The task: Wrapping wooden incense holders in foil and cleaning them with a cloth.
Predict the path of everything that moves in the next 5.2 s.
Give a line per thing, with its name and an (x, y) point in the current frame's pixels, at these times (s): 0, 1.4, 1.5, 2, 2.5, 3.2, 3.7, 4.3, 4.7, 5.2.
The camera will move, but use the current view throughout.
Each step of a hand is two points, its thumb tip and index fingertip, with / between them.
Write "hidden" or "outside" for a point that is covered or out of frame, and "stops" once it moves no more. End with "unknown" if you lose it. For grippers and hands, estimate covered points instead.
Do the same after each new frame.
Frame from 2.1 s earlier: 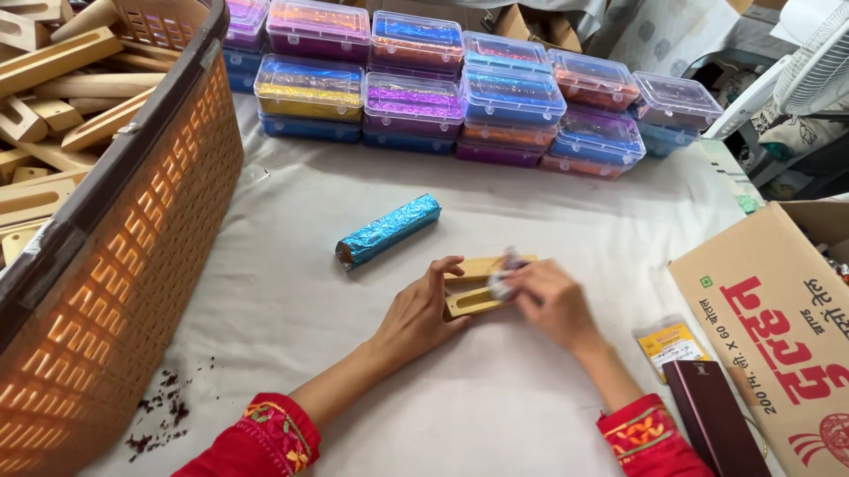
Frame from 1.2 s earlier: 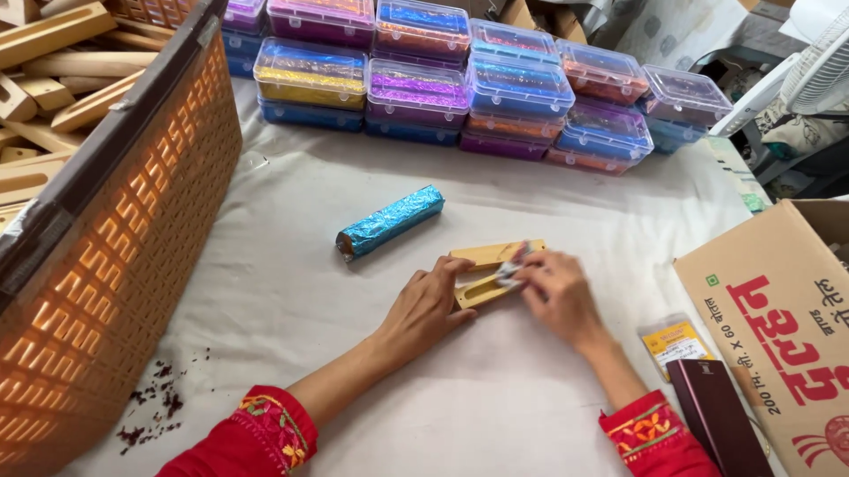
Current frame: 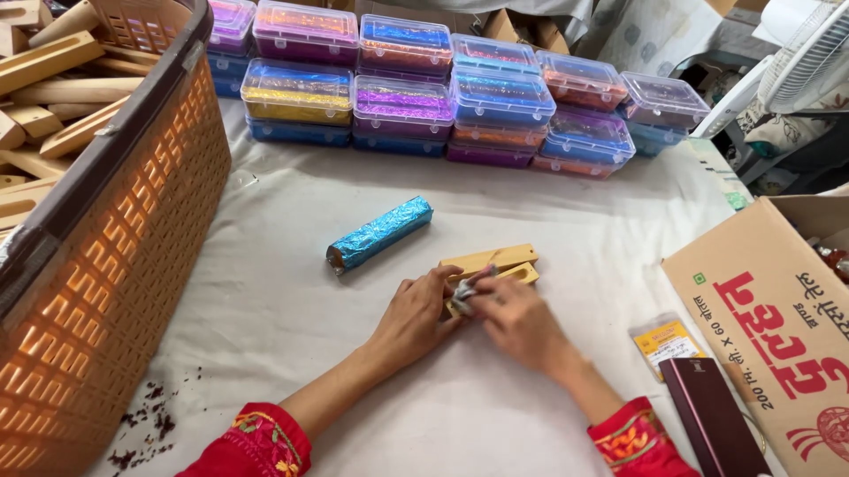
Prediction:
small patterned cleaning cloth: (470, 290) (504, 272) (515, 266) (503, 273) (474, 284) (519, 262) (537, 251) (475, 295) (484, 287) (466, 289)
right hand: (489, 316)/(480, 298) (514, 295)/(507, 282) (523, 290)/(515, 278) (511, 295)/(507, 284) (491, 309)/(489, 292) (521, 281)/(508, 268) (540, 271)/(529, 255) (488, 305)/(478, 290) (497, 298)/(488, 287) (483, 314)/(465, 293)

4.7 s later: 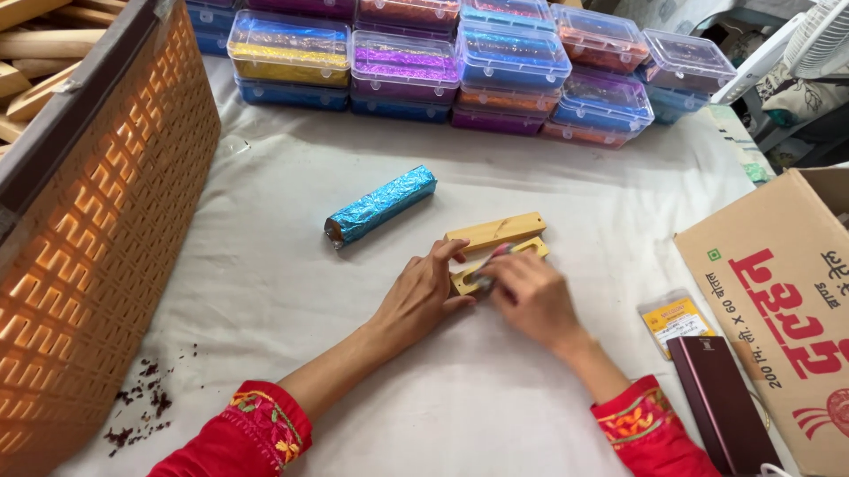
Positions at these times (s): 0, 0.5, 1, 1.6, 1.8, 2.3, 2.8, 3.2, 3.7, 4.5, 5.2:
small patterned cleaning cloth: (488, 269) (469, 270) (481, 269) (517, 254) (476, 276) (474, 277) (485, 268) (480, 276) (491, 267) (478, 273) (537, 240)
right hand: (501, 280)/(492, 269) (486, 297)/(468, 275) (495, 294)/(478, 274) (519, 272)/(510, 262) (484, 296)/(473, 279) (489, 290)/(476, 272) (498, 282)/(489, 271) (491, 288)/(481, 277) (502, 283)/(493, 271) (488, 290)/(478, 279) (538, 263)/(523, 243)

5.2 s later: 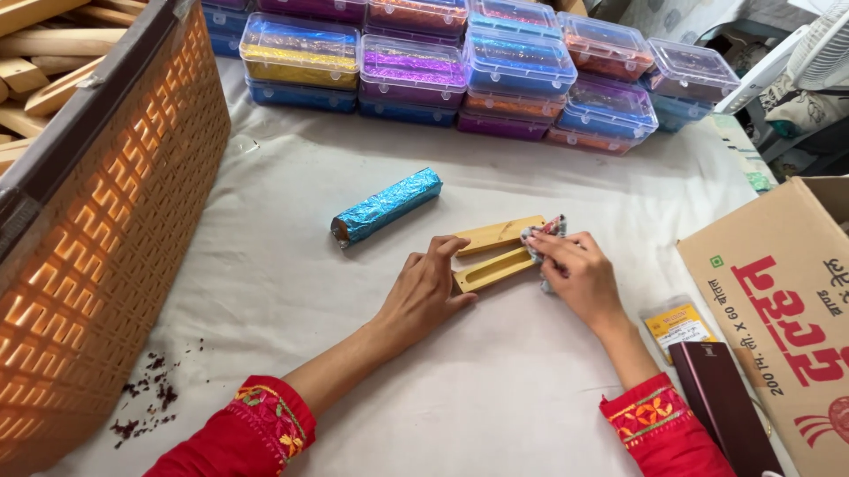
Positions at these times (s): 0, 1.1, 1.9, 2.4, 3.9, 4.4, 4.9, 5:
slotted wooden incense holder: (500, 268) (509, 263) (513, 256) (511, 255) (504, 261) (505, 261) stops
small patterned cleaning cloth: (543, 240) (549, 240) (489, 274) (490, 272) (537, 236) (548, 233) (542, 236) (499, 255)
left hand: (474, 299)/(463, 240) (477, 296)/(454, 275) (473, 296)/(460, 272) (472, 288)/(455, 268) stops
right hand: (542, 263)/(528, 242) (546, 261)/(533, 243) (491, 297)/(479, 286) (501, 290)/(490, 281) (534, 268)/(520, 248) (542, 262)/(530, 242) (540, 260)/(526, 243) (516, 273)/(499, 255)

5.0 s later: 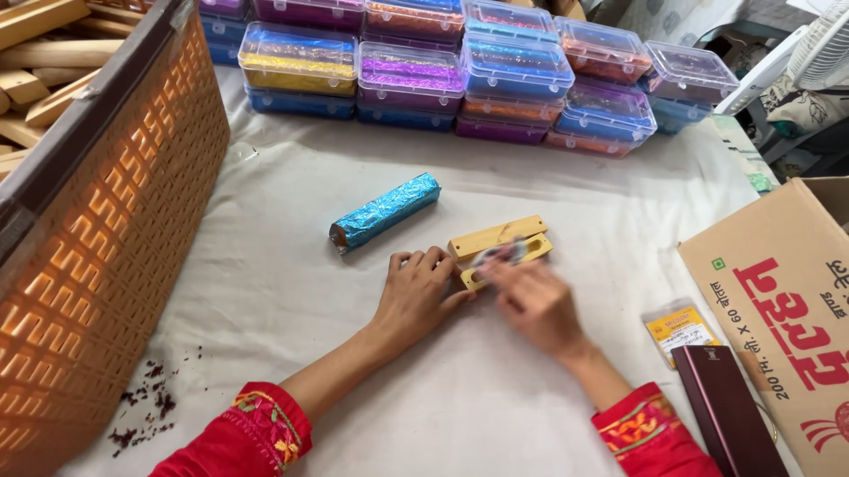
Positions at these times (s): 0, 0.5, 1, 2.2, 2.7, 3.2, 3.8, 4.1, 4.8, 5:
slotted wooden incense holder: (507, 261) (508, 265) (499, 272) (530, 245) (489, 279) (496, 281) (491, 269) (503, 268) (493, 271) (501, 271)
small patterned cleaning cloth: (497, 260) (507, 257) (516, 257) (562, 244) (518, 256) (488, 282) (520, 249) (481, 271) (512, 257) (543, 254)
left hand: (470, 298)/(451, 269) (464, 292)/(453, 270) (457, 291)/(457, 261) (457, 284)/(464, 264) (479, 298)/(462, 280) (473, 320)/(473, 256) (464, 286)/(461, 256) (457, 287)/(460, 240) (477, 304)/(476, 268) (475, 312)/(455, 280)
right hand: (514, 278)/(497, 260) (518, 279)/(501, 256) (516, 281)/(502, 264) (558, 252)/(553, 222) (512, 283)/(499, 262) (495, 304)/(479, 289) (514, 280)/(498, 260) (490, 298)/(473, 274) (511, 282)/(499, 269) (528, 273)/(520, 265)

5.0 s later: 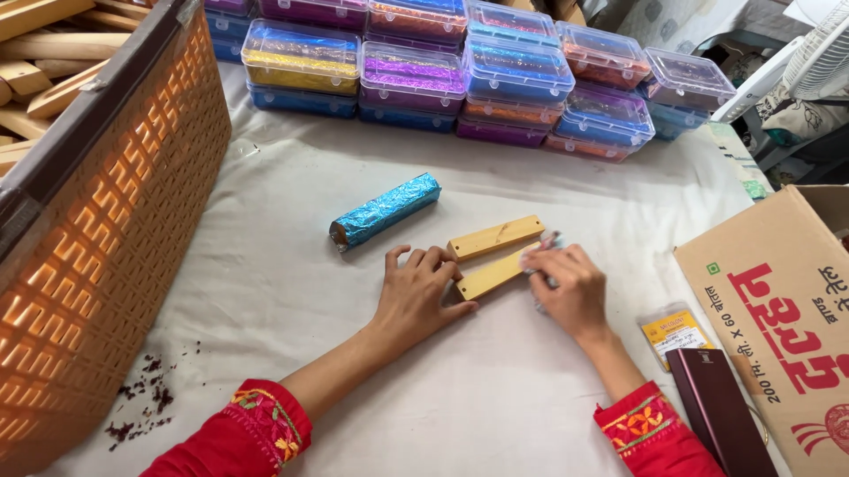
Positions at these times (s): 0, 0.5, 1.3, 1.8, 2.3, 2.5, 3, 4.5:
small patterned cleaning cloth: (544, 253) (539, 250) (495, 269) (490, 275) (490, 278) (554, 252) (546, 251) (541, 252)
left hand: (475, 310)/(455, 279) (475, 310)/(452, 280) (472, 306)/(452, 279) (472, 306)/(451, 279) (473, 305)/(452, 279) (479, 308)/(453, 280) (474, 308)/(453, 280) (457, 286)/(454, 260)
right hand: (528, 272)/(520, 264) (529, 272)/(520, 263) (500, 294)/(487, 282) (494, 296)/(485, 287) (499, 300)/(486, 287) (544, 265)/(534, 256) (536, 266)/(528, 258) (532, 270)/(521, 253)

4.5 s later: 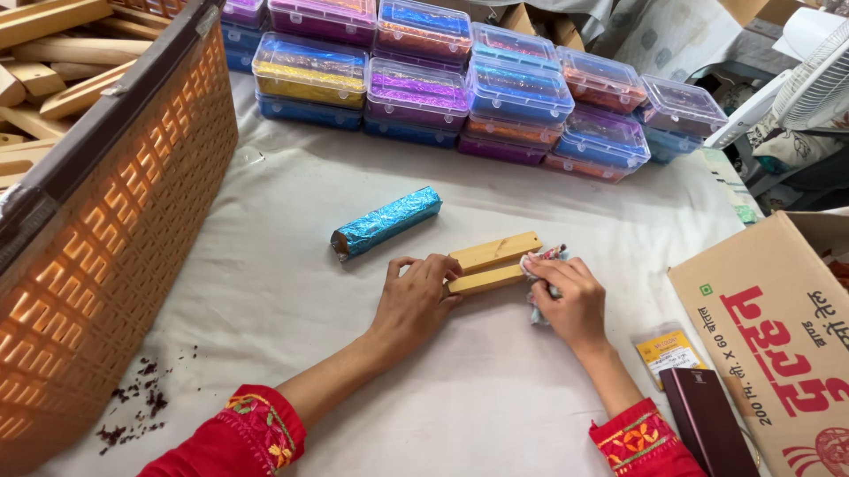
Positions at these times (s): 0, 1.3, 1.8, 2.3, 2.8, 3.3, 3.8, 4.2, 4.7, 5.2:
small patterned cleaning cloth: (540, 265) (489, 277) (506, 266) (511, 267) (510, 266) (510, 265) (522, 260) (510, 268) (517, 262) (523, 257)
left hand: (458, 297)/(454, 271) (456, 312)/(461, 273) (461, 305)/(459, 264) (461, 304)/(461, 264) (456, 306)/(460, 264) (457, 306)/(461, 268) (459, 302)/(460, 268) (458, 300)/(470, 261) (464, 308)/(454, 268) (463, 306)/(453, 268)
right hand: (532, 283)/(520, 266) (496, 304)/(481, 284) (505, 296)/(491, 276) (507, 296)/(495, 279) (506, 298)/(492, 279) (506, 297)/(492, 277) (516, 293)/(503, 270) (506, 297)/(492, 277) (513, 294)/(495, 268) (519, 289)/(502, 266)

